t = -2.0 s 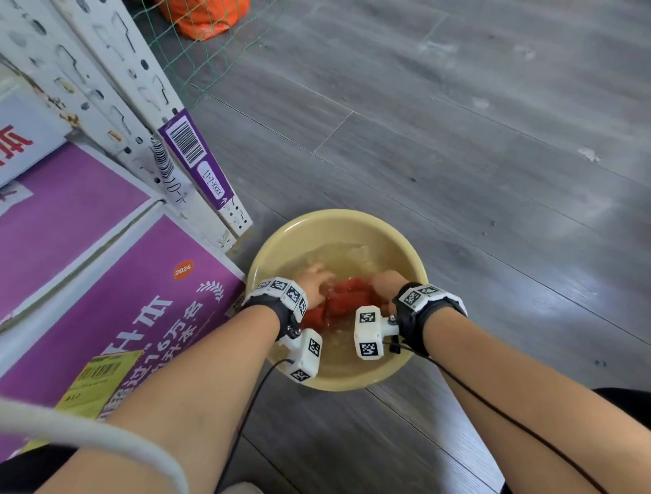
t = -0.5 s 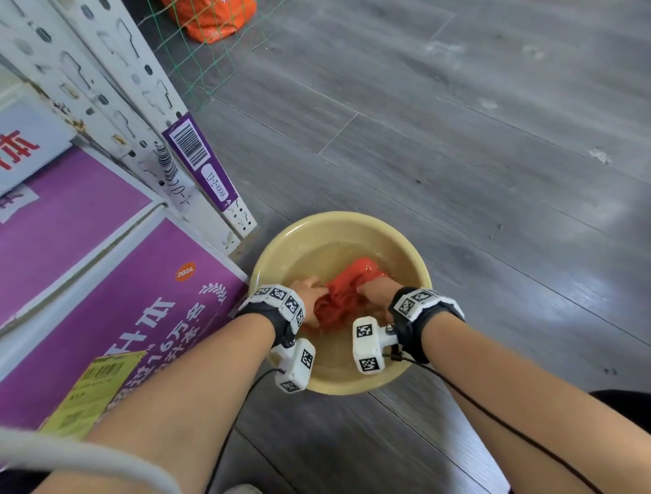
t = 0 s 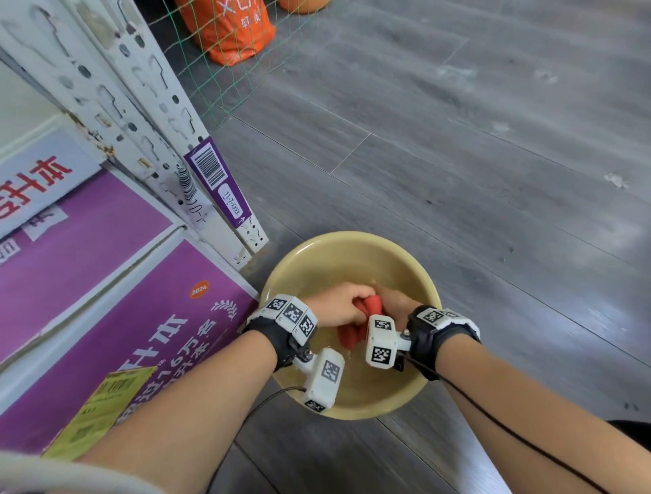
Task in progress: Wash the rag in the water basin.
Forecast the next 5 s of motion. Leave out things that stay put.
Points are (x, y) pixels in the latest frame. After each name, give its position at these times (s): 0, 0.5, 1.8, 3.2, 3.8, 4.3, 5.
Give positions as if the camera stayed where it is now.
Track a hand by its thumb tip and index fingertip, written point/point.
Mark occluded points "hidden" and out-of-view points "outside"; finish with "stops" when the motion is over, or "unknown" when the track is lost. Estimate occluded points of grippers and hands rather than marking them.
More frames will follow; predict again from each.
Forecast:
red rag: (361, 314) (351, 308) (359, 279) (352, 308) (350, 294) (344, 293) hidden
left hand: (366, 320)/(373, 315) (332, 307)/(345, 295) (353, 262)/(354, 257) (345, 307)/(352, 292) (341, 315)/(346, 317) (352, 319)/(348, 304) unknown
right hand: (367, 287)/(359, 305) (360, 302)/(352, 303) (383, 261)/(349, 282) (358, 313)/(353, 306) (357, 306)/(349, 302) (355, 297)/(346, 283) unknown

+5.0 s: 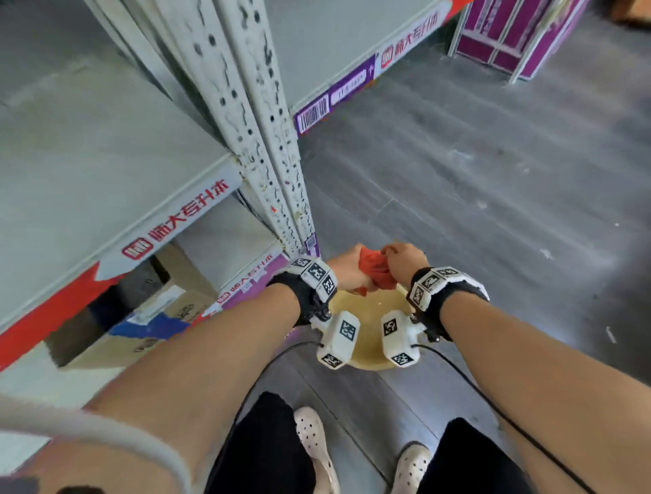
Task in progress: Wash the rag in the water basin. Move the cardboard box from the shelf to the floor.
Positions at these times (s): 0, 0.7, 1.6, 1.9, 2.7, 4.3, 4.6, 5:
red rag: (375, 268) (179, 321) hidden hidden hidden hidden hidden hidden
left hand: (372, 288)/(374, 278) (193, 448)/(187, 434) unknown
right hand: (394, 249)/(386, 250) (217, 229)/(239, 210) unknown

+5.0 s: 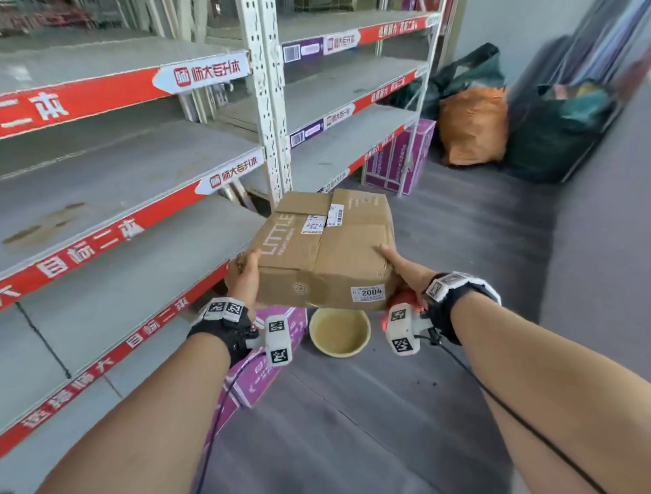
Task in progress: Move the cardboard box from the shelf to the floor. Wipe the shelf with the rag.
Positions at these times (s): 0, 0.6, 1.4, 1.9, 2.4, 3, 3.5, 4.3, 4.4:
red rag: (401, 303) (414, 360) hidden hidden (397, 389) (299, 266) (182, 203) (173, 169) (173, 158)
flat cardboard box printed LITTLE: (323, 250) (370, 306) (384, 399) (375, 393) stops
left hand: (263, 251)/(257, 259) (309, 268)/(305, 285) (350, 354)/(346, 348) (356, 367)/(353, 360) (355, 338)/(352, 331) (259, 250)/(264, 244) (172, 197)/(178, 195) (154, 151)/(147, 155) (152, 145)/(148, 150)
right hand: (375, 249)/(377, 281) (398, 293)/(402, 308) (395, 402)/(399, 410) unknown

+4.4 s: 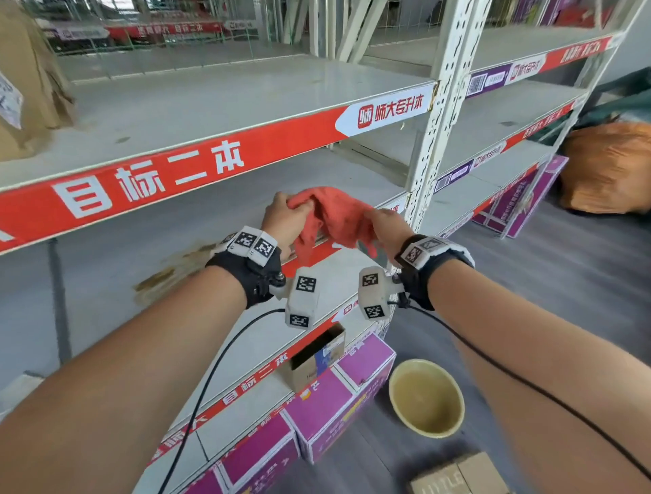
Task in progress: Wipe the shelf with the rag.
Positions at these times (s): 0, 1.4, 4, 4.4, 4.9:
red rag: (334, 216) (346, 197) hidden hidden hidden
left hand: (314, 198)/(306, 203) (306, 218)/(300, 222) (254, 211)/(254, 201) (233, 206)/(231, 202) unknown
right hand: (366, 209)/(363, 224) (358, 203)/(347, 192) unknown

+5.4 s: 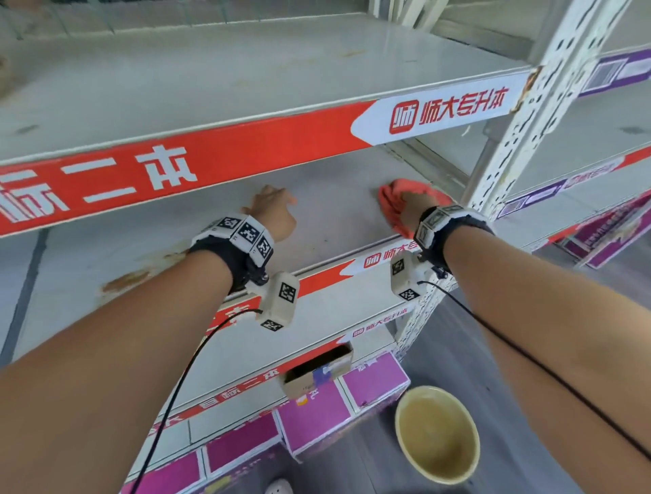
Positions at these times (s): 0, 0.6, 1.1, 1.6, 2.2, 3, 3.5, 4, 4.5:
red rag: (405, 202) (270, 251) (367, 234) (260, 250) (212, 285) (259, 285) (270, 252) (180, 291) (73, 305)
left hand: (277, 215)/(292, 201) (209, 269)/(226, 245) (237, 274)/(238, 254) (118, 290)/(148, 266) (160, 290)/(178, 266) (236, 254)/(237, 246) (284, 278)/(302, 265) (194, 369)/(203, 283) (98, 322)/(112, 318)
right hand: (395, 214)/(383, 204) (281, 265)/(263, 249) (363, 247)/(354, 235) (269, 273)/(247, 261) (223, 291)/(210, 277) (245, 276)/(252, 258) (361, 240)/(344, 230) (274, 261)/(251, 248) (277, 274)/(251, 260)

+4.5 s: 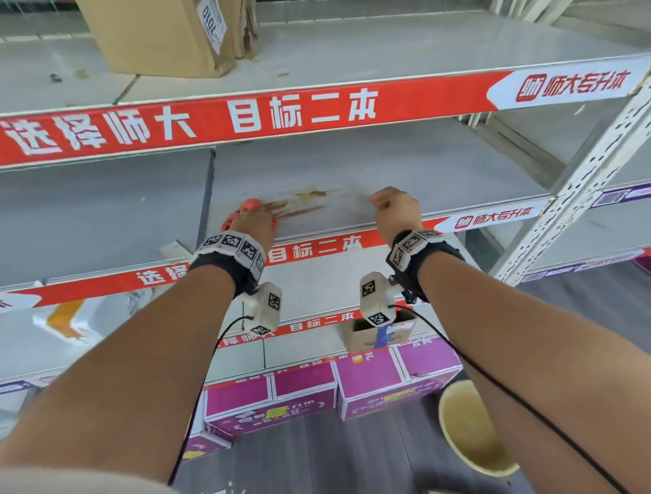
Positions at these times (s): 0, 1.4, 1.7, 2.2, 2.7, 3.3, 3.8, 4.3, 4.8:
red rag: (247, 211) (245, 211) (270, 208) (349, 176) (246, 198) (280, 188) (339, 181) (259, 206) (290, 199)
left hand: (262, 225)/(265, 228) (201, 220)/(213, 199) (234, 214)/(247, 195) (214, 211)/(220, 209) (218, 210)/(217, 213) (217, 210)/(221, 213) (216, 208)/(216, 214) (216, 209)/(225, 204) (264, 200)/(267, 196)
right hand: (394, 209)/(372, 198) (252, 231)/(234, 218) (288, 221)/(270, 217) (338, 192)/(339, 188) (257, 206)/(247, 199) (286, 200)/(283, 194) (337, 184)/(326, 178) (281, 216)/(266, 213) (306, 188)/(295, 182)

